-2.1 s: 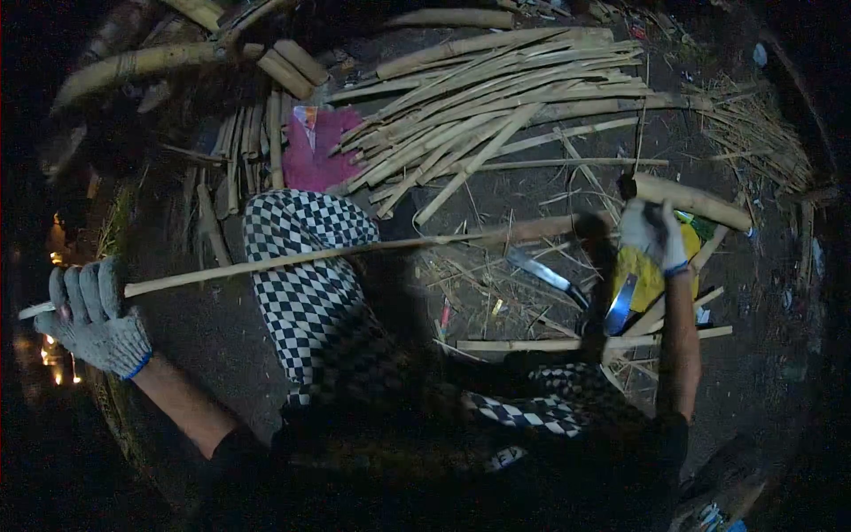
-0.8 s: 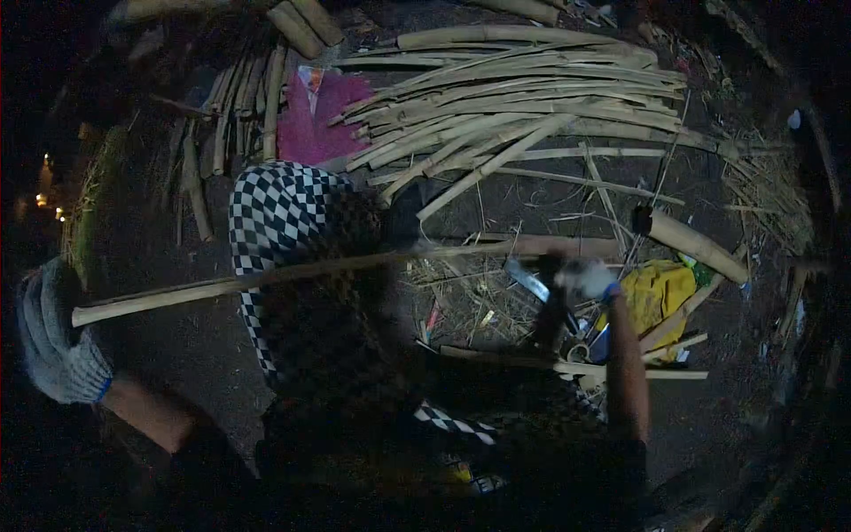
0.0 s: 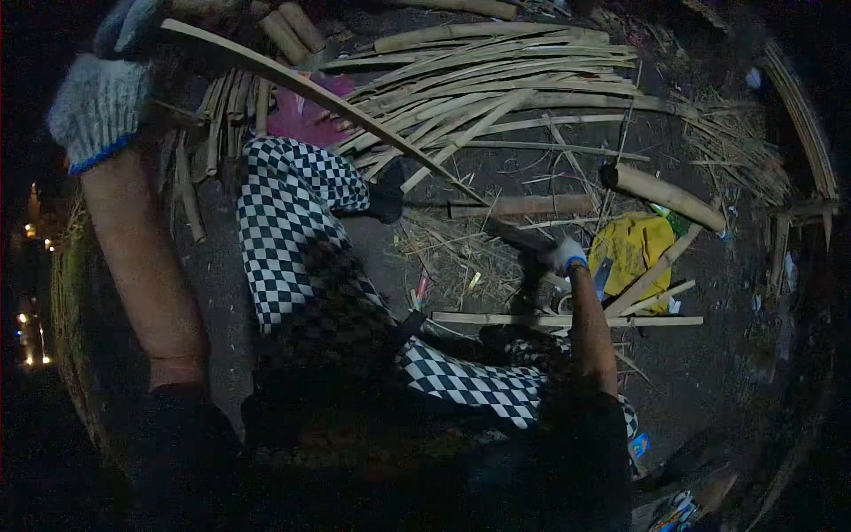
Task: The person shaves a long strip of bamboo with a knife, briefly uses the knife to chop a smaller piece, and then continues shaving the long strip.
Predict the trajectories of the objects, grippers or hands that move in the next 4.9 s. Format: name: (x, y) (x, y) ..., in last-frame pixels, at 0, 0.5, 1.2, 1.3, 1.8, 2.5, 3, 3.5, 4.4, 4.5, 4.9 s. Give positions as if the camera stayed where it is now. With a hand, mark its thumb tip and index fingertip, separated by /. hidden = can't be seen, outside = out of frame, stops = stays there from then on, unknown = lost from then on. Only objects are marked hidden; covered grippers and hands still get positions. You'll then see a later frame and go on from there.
long bamboo strip: (319, 97) (312, 104) (286, 146) (286, 146) (291, 142) (296, 146) (293, 154) (286, 160) (258, 103) (266, 102) (290, 98)
large steel knife with dark handle: (527, 241) (554, 134) (437, 181) (436, 179) (465, 193) (449, 189) (467, 198) (492, 220) (371, 138) (388, 136) (444, 182)
left hand: (143, 40)/(149, 1) (132, 47)/(141, 5) (88, 116)/(93, 75) (90, 115)/(96, 72) (98, 104)/(102, 61) (98, 90)/(106, 60) (90, 101)/(101, 70) unknown
right hand: (541, 255)/(555, 249) (559, 200)/(566, 195) (459, 222)/(467, 224) (463, 222)/(469, 222) (477, 224)/(481, 222) (480, 221)/(485, 219) (495, 227)/(497, 224) (498, 238)/(504, 239) (389, 189)/(403, 191) (405, 194)/(416, 198) (440, 191)/(442, 200)

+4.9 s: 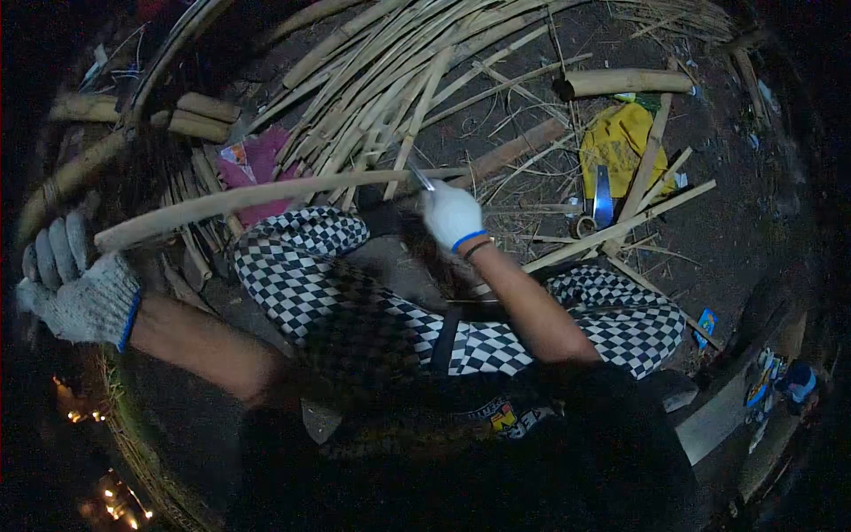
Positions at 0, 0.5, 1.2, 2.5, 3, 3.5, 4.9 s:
long bamboo strip: (246, 197) (251, 190) (248, 194) (261, 201) (248, 193) (260, 180) (263, 177)
large steel knife with dark handle: (420, 177) (431, 177) (455, 182) (456, 182) (461, 182) (381, 155) (462, 179)
right hand: (422, 195)/(427, 201) (439, 190)/(445, 192) (469, 194)/(475, 195) (476, 201)/(480, 203) (469, 202)/(475, 208) (407, 210)/(412, 201) (476, 204)/(480, 208)

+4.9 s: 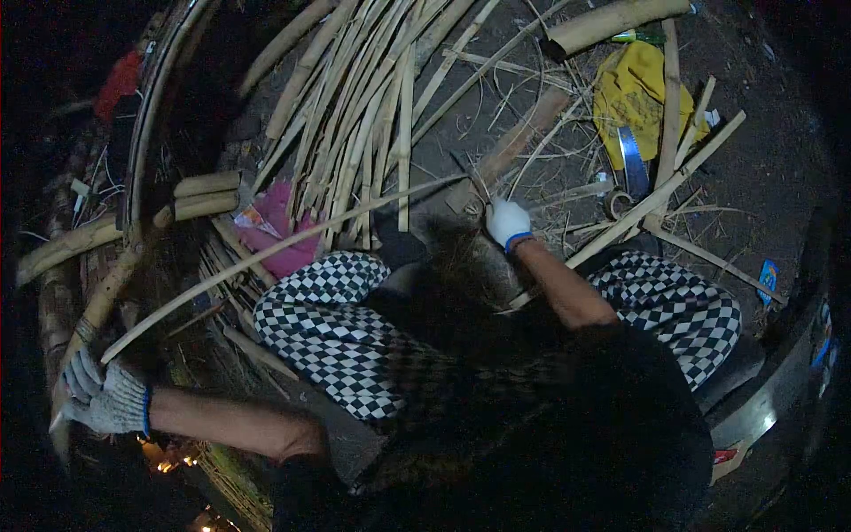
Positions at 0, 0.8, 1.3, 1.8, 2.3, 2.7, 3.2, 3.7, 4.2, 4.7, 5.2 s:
long bamboo strip: (253, 259) (232, 287) (226, 228) (254, 226) (349, 214) (339, 218) (350, 236) (350, 247) (275, 325) (257, 333) (219, 277)
large steel knife with dark handle: (475, 180) (480, 177) (503, 153) (525, 165) (525, 165) (525, 165) (525, 165) (525, 165) (525, 165) (527, 162) (516, 151)
left hand: (67, 397)/(66, 368) (70, 414)/(83, 403) (108, 402)/(112, 381) (152, 292)/(157, 267) (277, 237)/(267, 222) (256, 244)/(271, 244) (233, 277)/(228, 265) (208, 311)/(222, 296) (162, 393)/(182, 380) (178, 410)/(193, 386) (122, 343)/(155, 310)
right hand: (489, 208)/(496, 210) (494, 212)/(499, 214) (493, 161)/(504, 146) (627, 89)/(555, 59) (568, 187)/(553, 193) (562, 179)/(548, 186) (548, 180)/(528, 187) (534, 178)/(515, 191) (508, 214)/(512, 212) (533, 200)/(543, 197) (513, 173)/(520, 170)

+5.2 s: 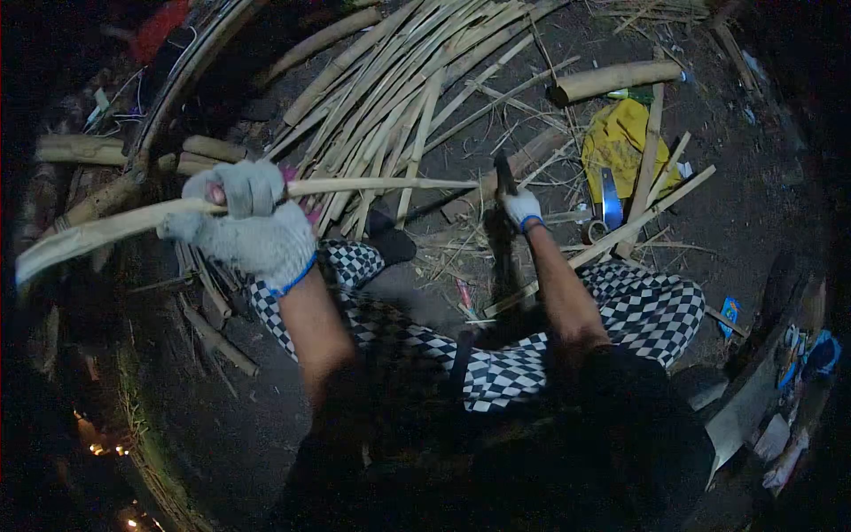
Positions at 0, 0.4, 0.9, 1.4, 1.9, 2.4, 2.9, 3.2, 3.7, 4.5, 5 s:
long bamboo strip: (299, 188) (288, 147) (296, 190) (290, 203) (293, 213) (293, 210) (293, 205) (297, 214) (295, 211) (299, 183) (295, 190)
large steel knife with dark handle: (505, 177) (376, 146) (379, 170) (419, 180) (425, 176) (413, 174) (411, 170) (460, 182) (473, 185) (475, 183) (482, 193)
left hand: (161, 229)/(218, 203) (175, 164)/(227, 143) (172, 217)/(223, 203) (168, 236)/(217, 217) (167, 258)/(216, 230) (162, 252)/(214, 226) (159, 246)/(213, 226) (157, 260)/(214, 235) (150, 262)/(207, 233) (135, 226)/(200, 197) (134, 232)/(197, 204)
right hand: (503, 193)/(508, 193) (411, 181)/(420, 175) (430, 212)/(436, 211) (441, 213)/(445, 209) (443, 213)/(450, 208) (441, 210)/(447, 206) (446, 205)/(452, 200) (472, 208)/(476, 206) (484, 209)/(488, 208) (489, 211)/(492, 212) (495, 220)/(498, 218)

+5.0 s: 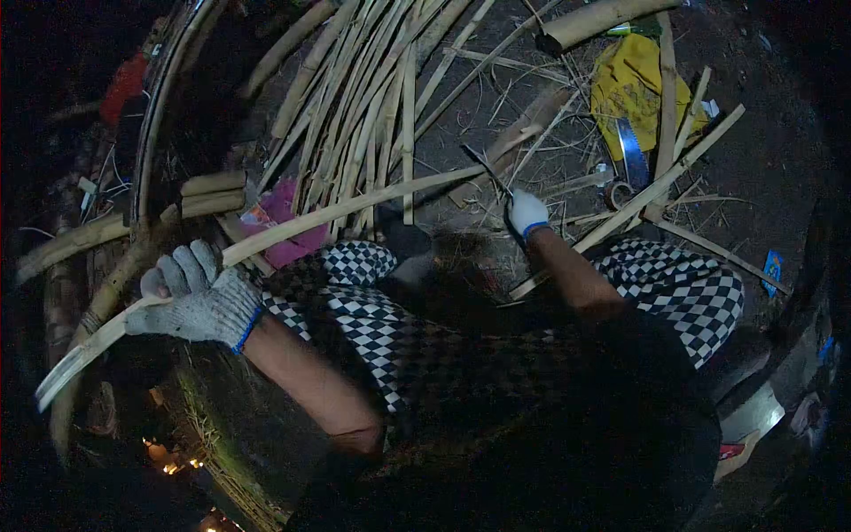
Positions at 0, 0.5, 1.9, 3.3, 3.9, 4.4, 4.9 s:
long bamboo strip: (253, 246) (254, 251) (252, 248) (250, 264) (257, 258) (254, 247) (250, 251)
large steel knife with dark handle: (489, 172) (494, 174) (371, 176) (483, 171) (482, 173) (357, 202) (420, 187)
left hand: (126, 329)/(164, 294) (133, 334)/(166, 299) (136, 330)/(175, 299) (139, 352)/(176, 317) (142, 345)/(178, 317) (147, 314)/(179, 294) (149, 312)/(180, 295)
right hand: (507, 200)/(510, 197) (509, 200)/(514, 203) (422, 218)/(423, 211) (493, 198)/(497, 197) (496, 199)/(502, 199) (414, 227)/(419, 224) (449, 216)/(452, 213)

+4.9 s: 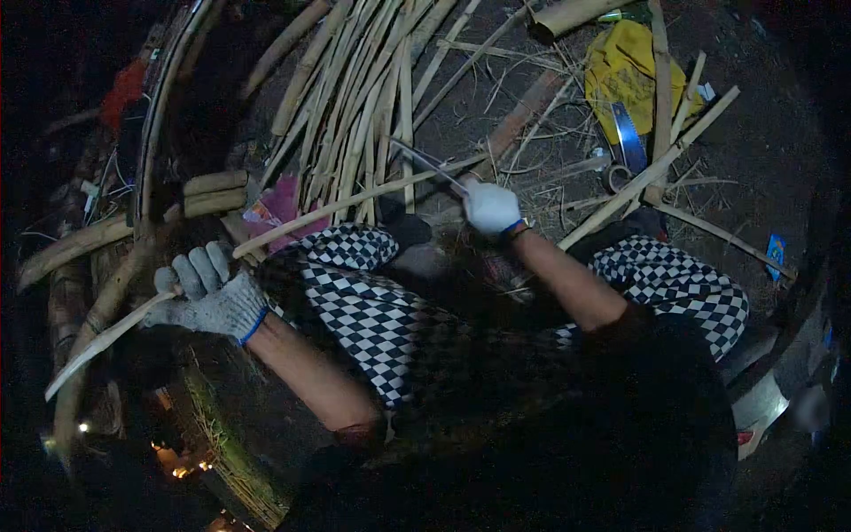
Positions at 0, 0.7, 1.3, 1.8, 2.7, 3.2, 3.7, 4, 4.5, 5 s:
long bamboo strip: (253, 245) (257, 236) (260, 248) (260, 245) (255, 248) (261, 257) stops
large steel knife with dark handle: (433, 168) (431, 155) (507, 159) (503, 155) (504, 158) (374, 172) (380, 176) (406, 163) (469, 162) (492, 157)
left hand: (143, 321)/(176, 301) (136, 321)/(170, 300) (139, 343)/(174, 316) (137, 341)/(173, 314) (143, 328)/(176, 307) (157, 294)/(183, 290) stops
right hand: (463, 200)/(466, 197) (479, 187)/(482, 183) (517, 185)/(522, 187) (517, 181)/(519, 181) (518, 188)/(522, 189) (417, 215)/(423, 208) (421, 216)/(429, 213) (436, 206)/(441, 203) (481, 187)/(488, 189) (502, 188)/(506, 190)

